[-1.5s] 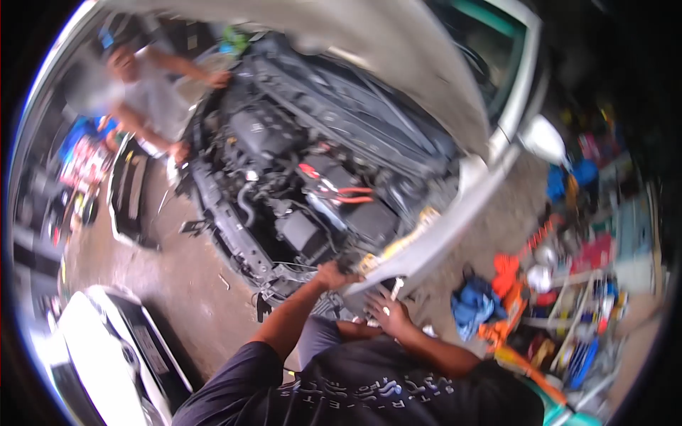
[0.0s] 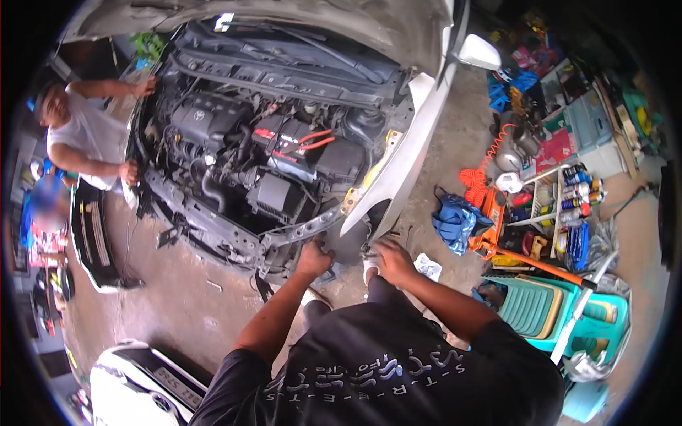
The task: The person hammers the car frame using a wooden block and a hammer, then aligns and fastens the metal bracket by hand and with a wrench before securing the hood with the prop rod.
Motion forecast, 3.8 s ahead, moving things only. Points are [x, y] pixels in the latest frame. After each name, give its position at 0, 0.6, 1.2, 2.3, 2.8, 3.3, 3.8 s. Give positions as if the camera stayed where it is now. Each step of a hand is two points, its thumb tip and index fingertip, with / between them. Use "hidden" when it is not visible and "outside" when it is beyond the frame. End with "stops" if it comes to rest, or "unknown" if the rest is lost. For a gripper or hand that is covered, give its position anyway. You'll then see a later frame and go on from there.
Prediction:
left hand: [332, 254]/[321, 232] [356, 230]/[345, 221] [352, 229]/[344, 225] [246, 316]/[238, 305] [249, 335]/[245, 322] [52, 336]/[45, 313] unknown
right hand: [380, 257]/[373, 242] [356, 225]/[349, 220] [360, 227]/[353, 223] [405, 322]/[405, 322] [401, 336]/[401, 335] [361, 199]/[372, 190] unknown

